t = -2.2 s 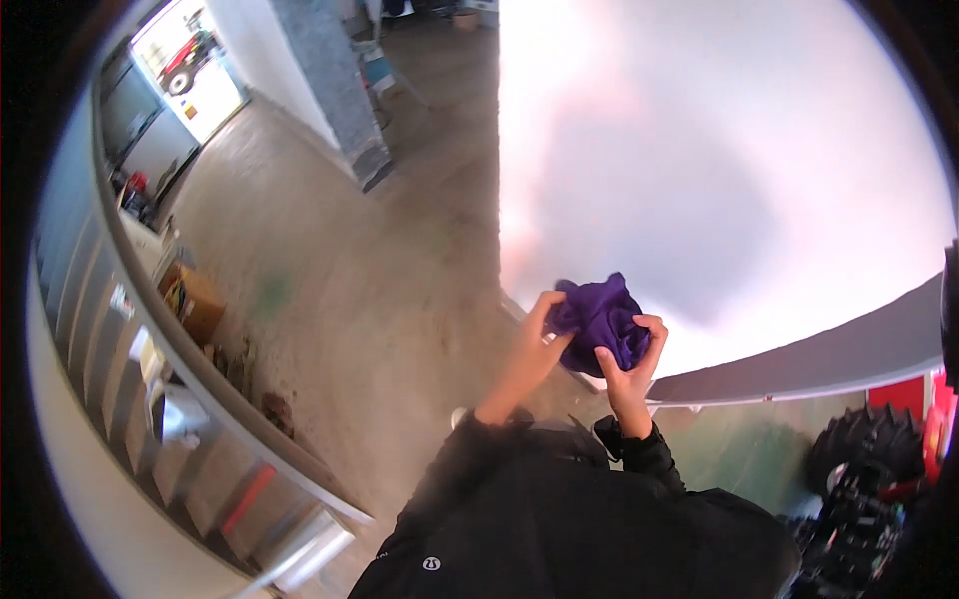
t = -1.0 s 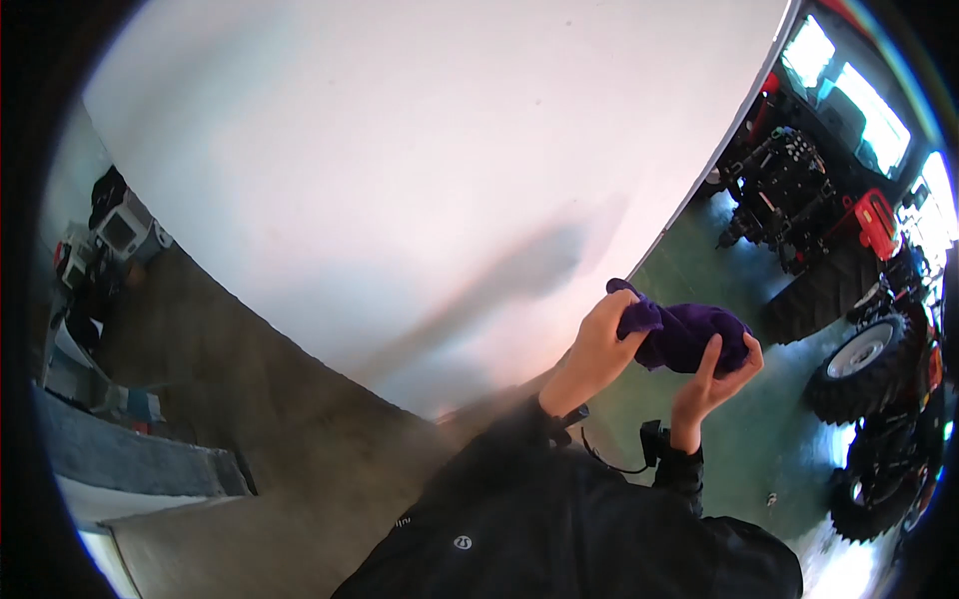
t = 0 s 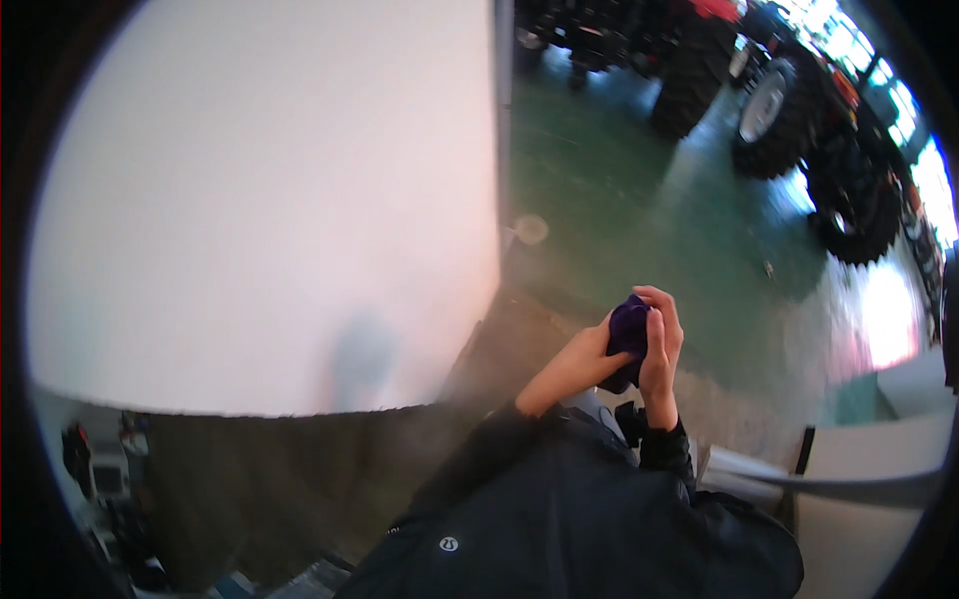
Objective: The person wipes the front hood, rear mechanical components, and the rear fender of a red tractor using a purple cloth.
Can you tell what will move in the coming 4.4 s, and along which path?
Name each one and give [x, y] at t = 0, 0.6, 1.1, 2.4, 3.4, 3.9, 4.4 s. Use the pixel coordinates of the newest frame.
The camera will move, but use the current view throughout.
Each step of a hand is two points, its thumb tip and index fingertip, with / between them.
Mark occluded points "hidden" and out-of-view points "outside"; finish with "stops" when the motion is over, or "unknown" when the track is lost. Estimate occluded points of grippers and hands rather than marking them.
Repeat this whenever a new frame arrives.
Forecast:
purple cloth: [628, 338] [540, 341] hidden [725, 277] [745, 278] [739, 250] [732, 251]
small crumpled black-and-white item: [769, 271] [769, 271] [769, 271] [769, 271] [809, 249] [835, 193] [803, 153]
left hand: [630, 355]/[627, 324] [547, 346]/[537, 344] [585, 323]/[570, 326] [732, 275]/[726, 274] [752, 273]/[746, 276] [742, 248]/[736, 258] [734, 247]/[731, 261]
right hand: [650, 307]/[643, 295] [734, 353]/[739, 351] [762, 287]/[760, 285] [784, 282]/[783, 286] [808, 256]/[807, 254] [836, 202]/[832, 202] [805, 160]/[799, 159]

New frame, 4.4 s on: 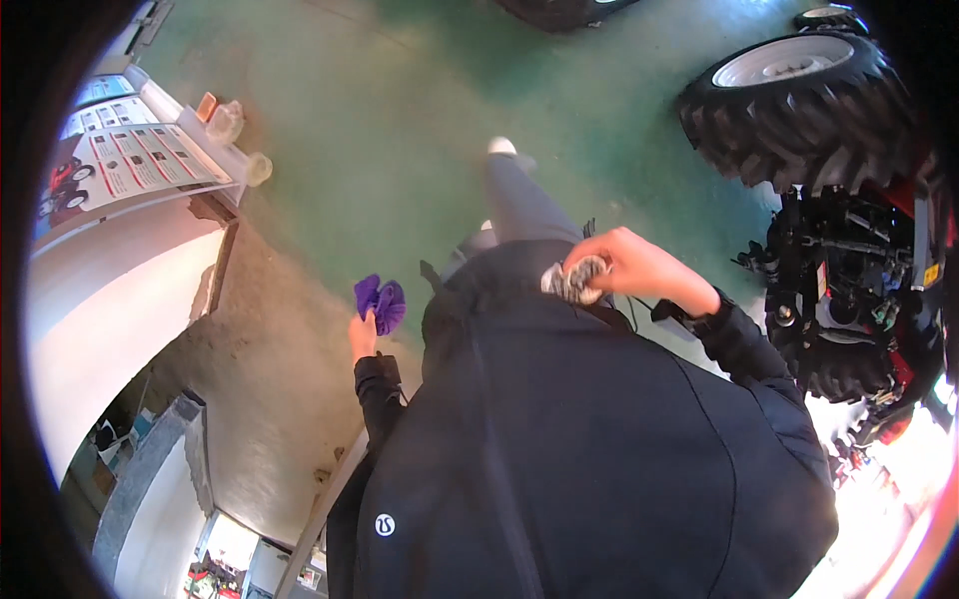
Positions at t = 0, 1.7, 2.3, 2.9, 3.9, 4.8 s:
purple cloth: [381, 304] [190, 123] [173, 8] [175, 11] hidden hidden
small crumpled black-and-white item: [574, 280] [197, 17] [174, 25] [160, 31] hidden hidden
left hand: [371, 308]/[367, 318] [182, 133]/[182, 140] [167, 13]/[171, 11] [170, 13]/[176, 9] unknown
right hand: [597, 284]/[570, 272] [215, 18]/[205, 32] [191, 29]/[188, 30] [162, 40]/[170, 29] unknown

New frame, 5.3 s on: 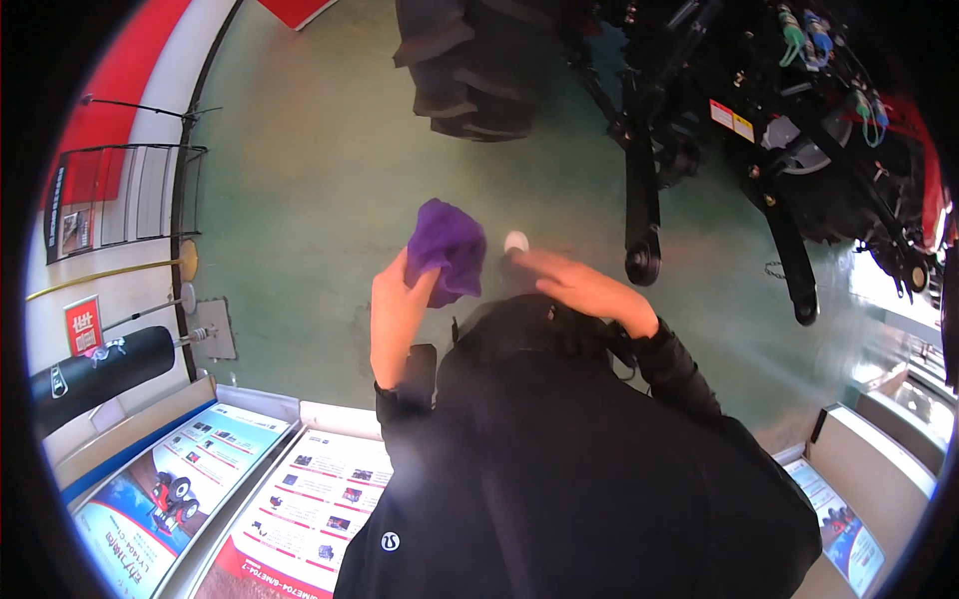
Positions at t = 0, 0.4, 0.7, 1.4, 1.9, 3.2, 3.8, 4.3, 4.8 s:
purple cloth: [447, 252] [380, 221] [383, 177] [487, 63] hidden outside outside hidden hidden
left hand: [434, 264]/[424, 247] [374, 226]/[365, 214] [374, 187]/[369, 175] [444, 66]/[469, 32] unknown
right hand: [545, 269]/[531, 235] [528, 254]/[494, 239] [496, 225]/[478, 214] [532, 68]/[527, 47] unknown

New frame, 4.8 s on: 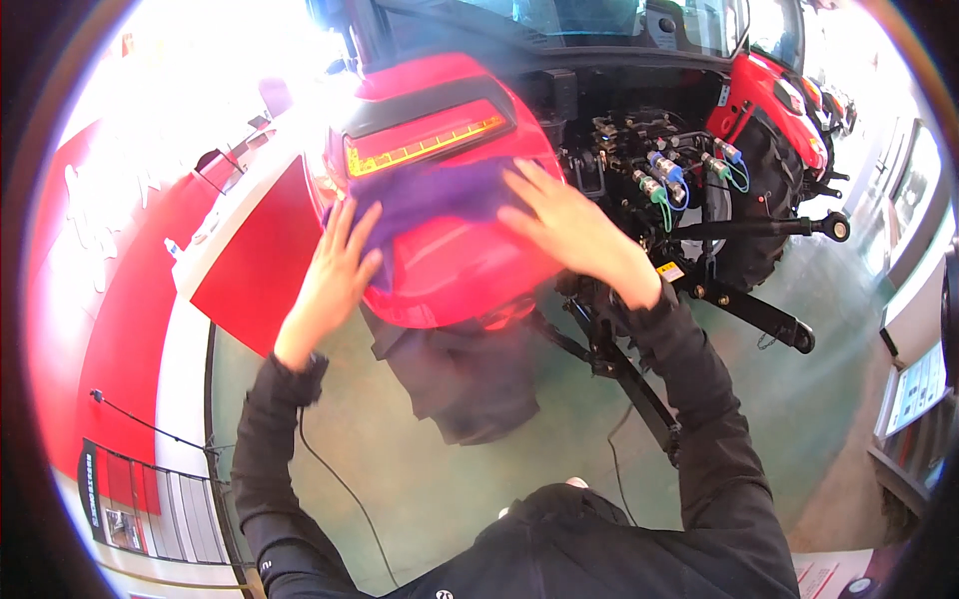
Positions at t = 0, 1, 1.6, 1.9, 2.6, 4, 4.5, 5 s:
purple cloth: [427, 196] [459, 286] [445, 183] [457, 243] [594, 435] [633, 416] [629, 380] [666, 407]
left hand: [376, 254]/[375, 207] [423, 339]/[430, 298] [417, 234]/[420, 196] [421, 294]/[425, 256] [560, 434]/[571, 426] [633, 387]/[638, 401] [634, 365]/[630, 377] [656, 394]/[658, 397]
right hand: [506, 224]/[511, 177] [525, 289]/[544, 252] [480, 170]/[508, 129] [517, 238]/[520, 218] [619, 436]/[622, 434] [643, 405]/[640, 403] [643, 390]/[645, 390] [696, 428]/[692, 425]

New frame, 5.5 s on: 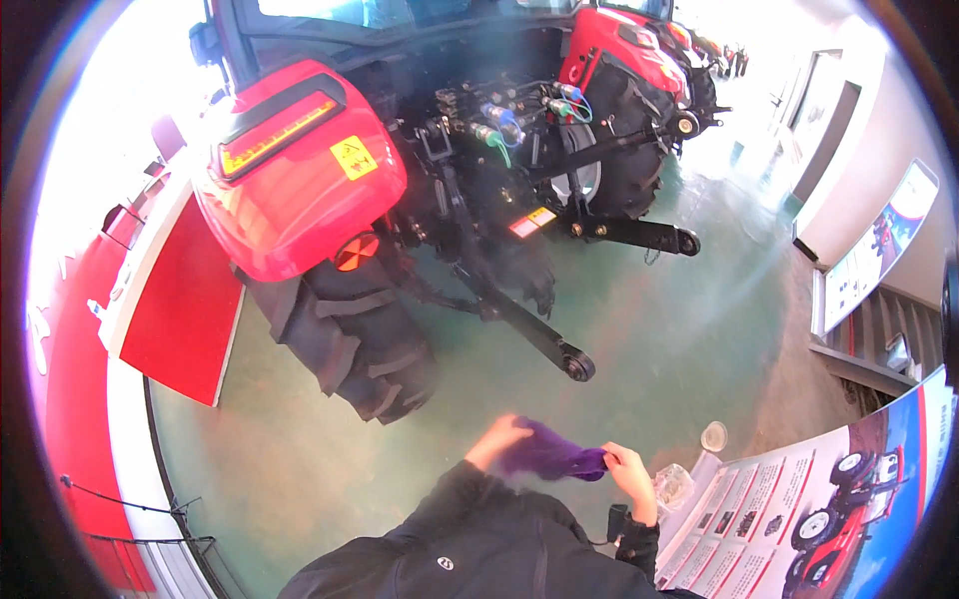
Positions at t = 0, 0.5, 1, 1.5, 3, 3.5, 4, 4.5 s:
purple cloth: [551, 455] [492, 429] [239, 245] [288, 229] [240, 200] [238, 192] [245, 199] [241, 205]
left hand: [530, 430]/[529, 423] [437, 433]/[433, 416] [214, 237]/[209, 233] [284, 220]/[253, 199] [220, 158]/[223, 143] [232, 150]/[231, 148] [242, 147]/[247, 146] [229, 180]/[235, 159]
right hand: [607, 456]/[601, 448] [570, 426]/[563, 420] [255, 184]/[275, 135] [296, 198]/[303, 153] [230, 223]/[225, 181] [225, 221]/[230, 190] [236, 217]/[233, 197] [250, 198]/[245, 189]

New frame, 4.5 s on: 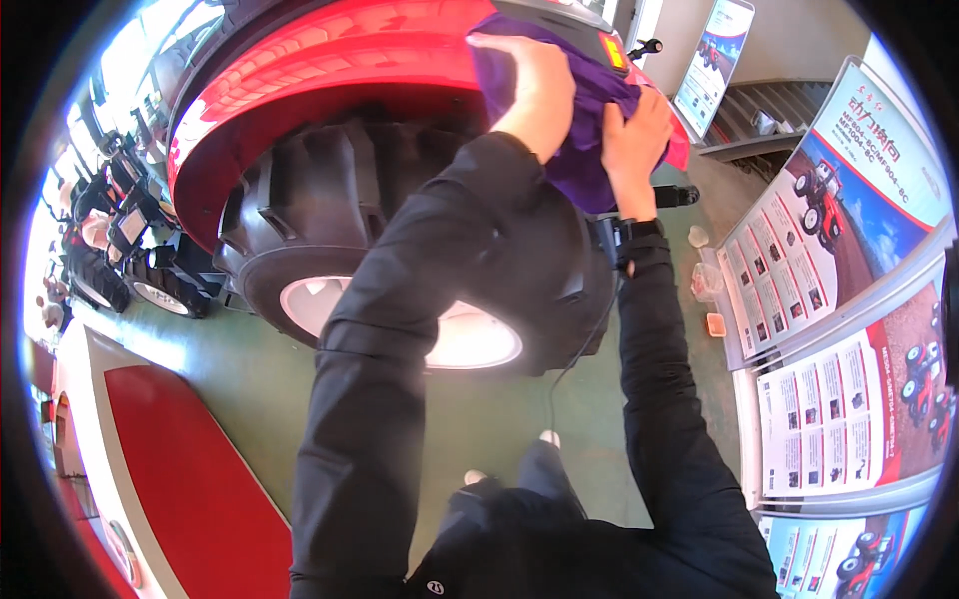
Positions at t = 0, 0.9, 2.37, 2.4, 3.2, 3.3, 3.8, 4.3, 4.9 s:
purple cloth: [581, 112] [502, 90] [215, 162] [215, 156] [423, 79] [462, 82] [574, 102] [580, 100] [400, 84]
left hand: [534, 83]/[526, 58] [432, 67]/[419, 40] [204, 183]/[174, 173] [209, 178]/[176, 169] [378, 78]/[391, 39] [420, 80]/[431, 43] [534, 101]/[543, 63] [547, 104]/[545, 63] [346, 100]/[342, 57]
right hand: [602, 103]/[637, 87] [569, 59]/[599, 54] [210, 157]/[193, 112] [217, 153]/[201, 106] [501, 85]/[488, 42] [531, 94]/[531, 55] [620, 118]/[634, 98] [614, 121]/[633, 100] [471, 74]/[468, 42]

